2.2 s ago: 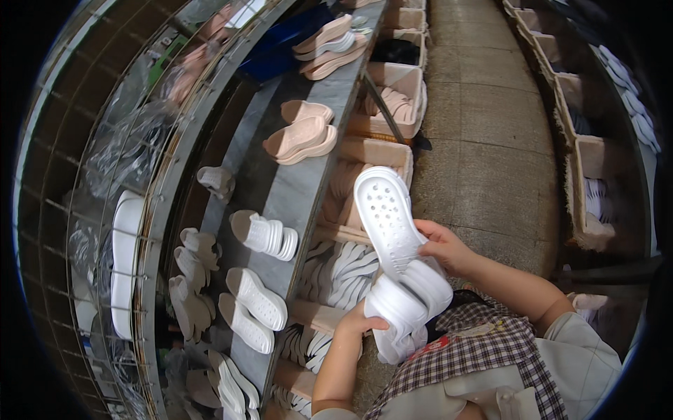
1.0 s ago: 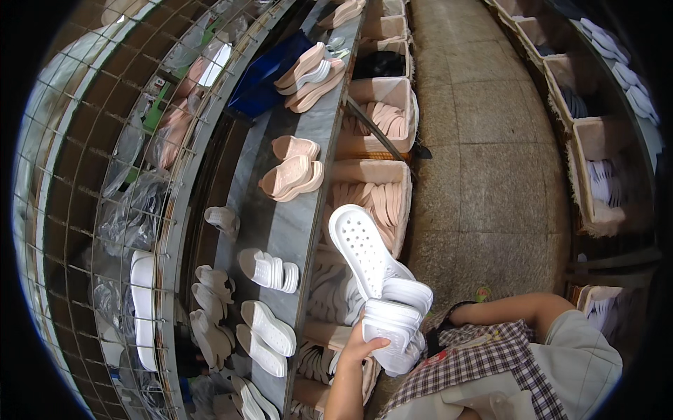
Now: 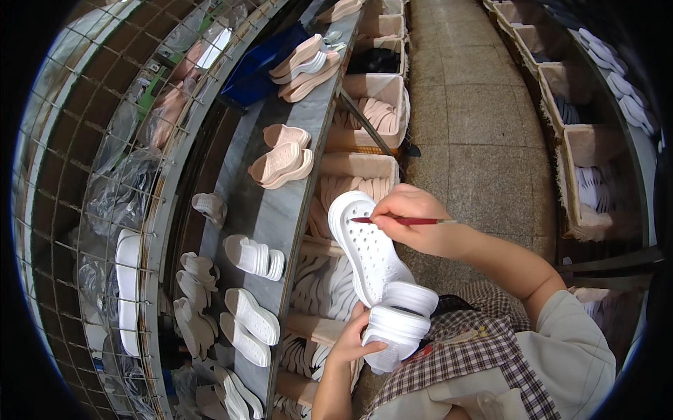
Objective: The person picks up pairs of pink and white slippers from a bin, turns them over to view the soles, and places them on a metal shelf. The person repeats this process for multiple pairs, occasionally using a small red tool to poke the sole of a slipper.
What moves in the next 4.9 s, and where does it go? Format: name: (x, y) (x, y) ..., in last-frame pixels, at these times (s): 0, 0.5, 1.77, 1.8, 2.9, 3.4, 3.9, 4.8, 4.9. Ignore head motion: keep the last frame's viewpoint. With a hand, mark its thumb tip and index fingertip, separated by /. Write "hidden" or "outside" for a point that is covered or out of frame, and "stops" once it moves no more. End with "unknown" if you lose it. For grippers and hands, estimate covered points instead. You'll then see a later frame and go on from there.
white perforated shoe sole: (368, 248) (369, 246) (379, 226) (384, 225) (282, 46) (286, 47) stops
white soles with grey tread: (395, 331) (395, 326) (388, 308) (392, 309) (364, 228) (360, 223) (349, 242) (352, 272) (349, 275)
left hand: (387, 347)/(386, 309) (388, 342)/(385, 307) (383, 312)/(376, 285) (387, 310)/(379, 284) (362, 243)/(344, 223) (360, 239)/(337, 222) (329, 247)/(352, 227) (335, 270)/(357, 255) (333, 274)/(348, 256)
right hand: (380, 226)/(378, 221) (389, 223)/(399, 223) (446, 291)/(440, 289) (449, 276)/(443, 270) (281, 55)/(296, 55) (304, 66)/(304, 66) (389, 223)/(375, 222) (368, 259)/(357, 266) (362, 281)/(353, 275)

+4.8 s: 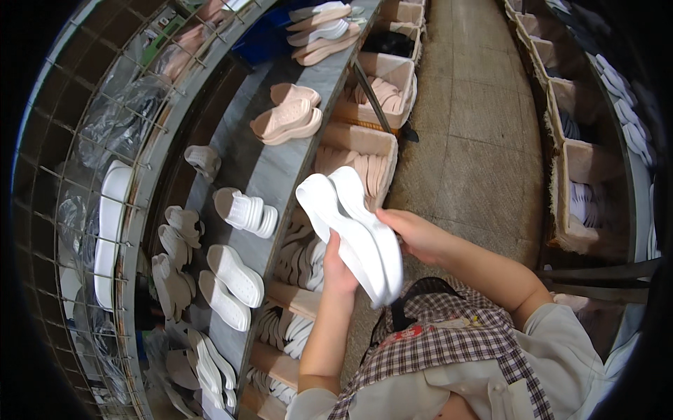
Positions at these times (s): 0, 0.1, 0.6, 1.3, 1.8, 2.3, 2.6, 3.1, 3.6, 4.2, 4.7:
white soles with grey tread: (352, 231) (349, 233) (343, 229) (342, 234) (337, 230) (363, 220) (364, 220) (358, 224) (304, 250) (301, 252) (289, 257)
left hand: (333, 229)/(357, 216) (332, 232)/(347, 217) (335, 229)/(355, 212) (328, 223)/(355, 205) (341, 219)/(356, 203) (362, 228)/(368, 215) (356, 227)/(368, 215) (351, 228)/(364, 215) (297, 248)/(325, 211) (305, 260)/(320, 238) (289, 259)/(305, 226)
right hand: (375, 215)/(360, 224) (368, 237)/(355, 232) (370, 279)/(371, 225) (379, 290)/(383, 230) (398, 240)/(383, 205) (406, 229)/(385, 215) (405, 231)/(383, 217) (401, 245)/(385, 221) (448, 200)/(407, 195) (363, 297)/(335, 249) (370, 257)/(343, 242)

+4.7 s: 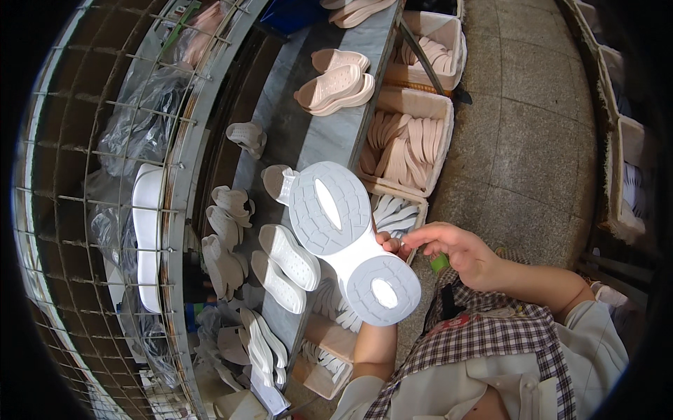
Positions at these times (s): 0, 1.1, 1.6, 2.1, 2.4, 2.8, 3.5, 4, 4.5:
white soles with grey tread: (350, 247) (347, 225) (369, 208) (332, 151) (313, 158) (307, 155) stops
white soles with grey tread: (247, 138) (247, 138) (247, 138) (247, 138) (247, 138) (246, 135) (363, 152) (445, 207) (459, 233)
left hand: (350, 250)/(367, 212) (343, 231)/(369, 216) (376, 215)/(376, 196) (277, 219)/(253, 208) (246, 179)/(235, 178) (262, 153)/(256, 146) (349, 240)/(358, 208) (431, 197)/(434, 186) (443, 215)/(456, 216)
right hand: (444, 257)/(412, 236) (424, 232)/(401, 220) (410, 233)/(412, 189) (333, 138)/(334, 148) (298, 142)/(312, 152) (338, 144)/(342, 143) (386, 188)/(391, 146) (474, 208)/(461, 184) (489, 198)/(454, 220)

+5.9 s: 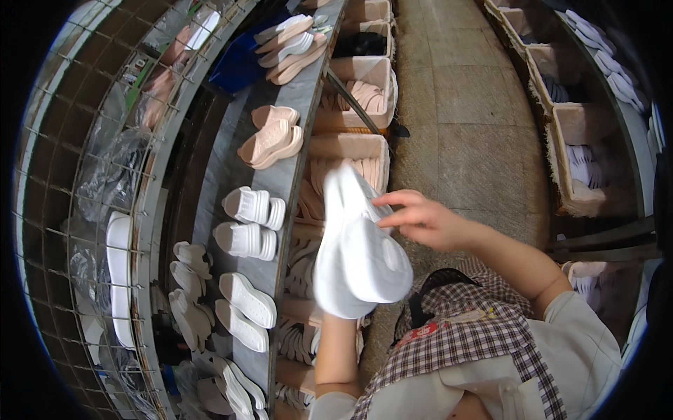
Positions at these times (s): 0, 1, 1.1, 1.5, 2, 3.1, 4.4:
white soles with grey tread: (357, 247) (349, 233) (349, 234) (328, 247) (303, 266) (217, 285) (223, 231)
left hand: (345, 241)/(356, 227) (340, 238)/(352, 226) (341, 239)/(352, 226) (330, 244)/(350, 229) (307, 256)/(324, 224) (230, 276)/(220, 264) (203, 266)/(208, 268)
right hand: (401, 236)/(377, 223) (402, 234)/(378, 231) (402, 239)/(379, 233) (406, 240)/(383, 221) (433, 205)/(389, 206) (377, 254)/(368, 256) (352, 278)/(351, 280)

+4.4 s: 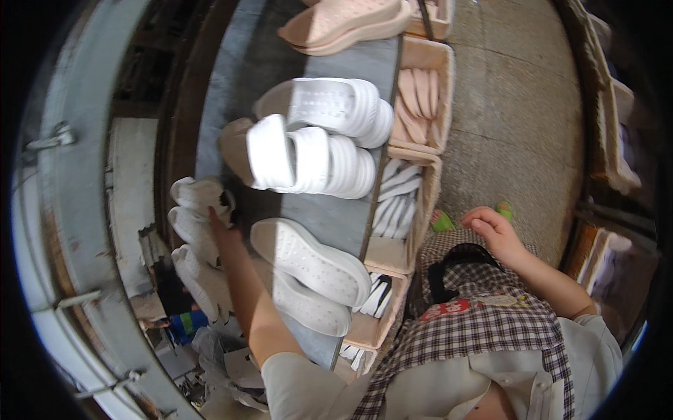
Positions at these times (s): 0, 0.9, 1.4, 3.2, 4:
white soles with black tread: (203, 197) (239, 309) (499, 403) (476, 387) (464, 409)
left hand: (214, 208)/(219, 208) (252, 329)/(247, 308) (465, 401)/(447, 363) (442, 350)/(434, 329) (428, 358)/(445, 335)
right hand: (472, 224)/(467, 225) (502, 303)/(498, 286) (516, 368)/(477, 332) (493, 358)/(462, 343) (480, 395)/(476, 355)

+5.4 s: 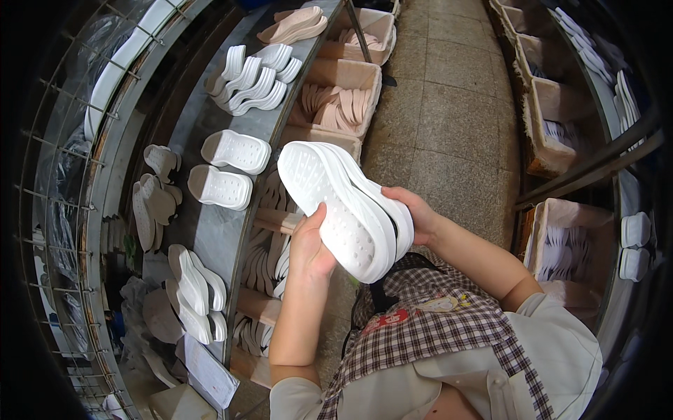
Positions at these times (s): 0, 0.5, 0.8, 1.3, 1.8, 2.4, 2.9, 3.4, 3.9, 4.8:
white soles with black tread: (345, 210) (331, 198) (331, 196) (336, 195) (329, 199) (345, 208) (301, 202) (292, 215) (289, 199) (245, 157)
left hand: (320, 204)/(336, 195) (322, 203)/(310, 185) (329, 209)/(303, 190) (333, 215)/(309, 196) (273, 219)/(281, 199) (332, 225)/(321, 205) (316, 205)/(331, 196) (301, 209)/(315, 182) (265, 191)/(279, 177) (169, 173)/(171, 177)
right hand: (382, 188)/(356, 198) (383, 186)/(350, 194) (388, 190)/(344, 183) (399, 200)/(351, 181) (412, 194)/(360, 173) (386, 221)/(363, 198) (365, 265)/(336, 207) (420, 176)/(375, 161) (368, 187)/(344, 175) (369, 227)/(367, 226)

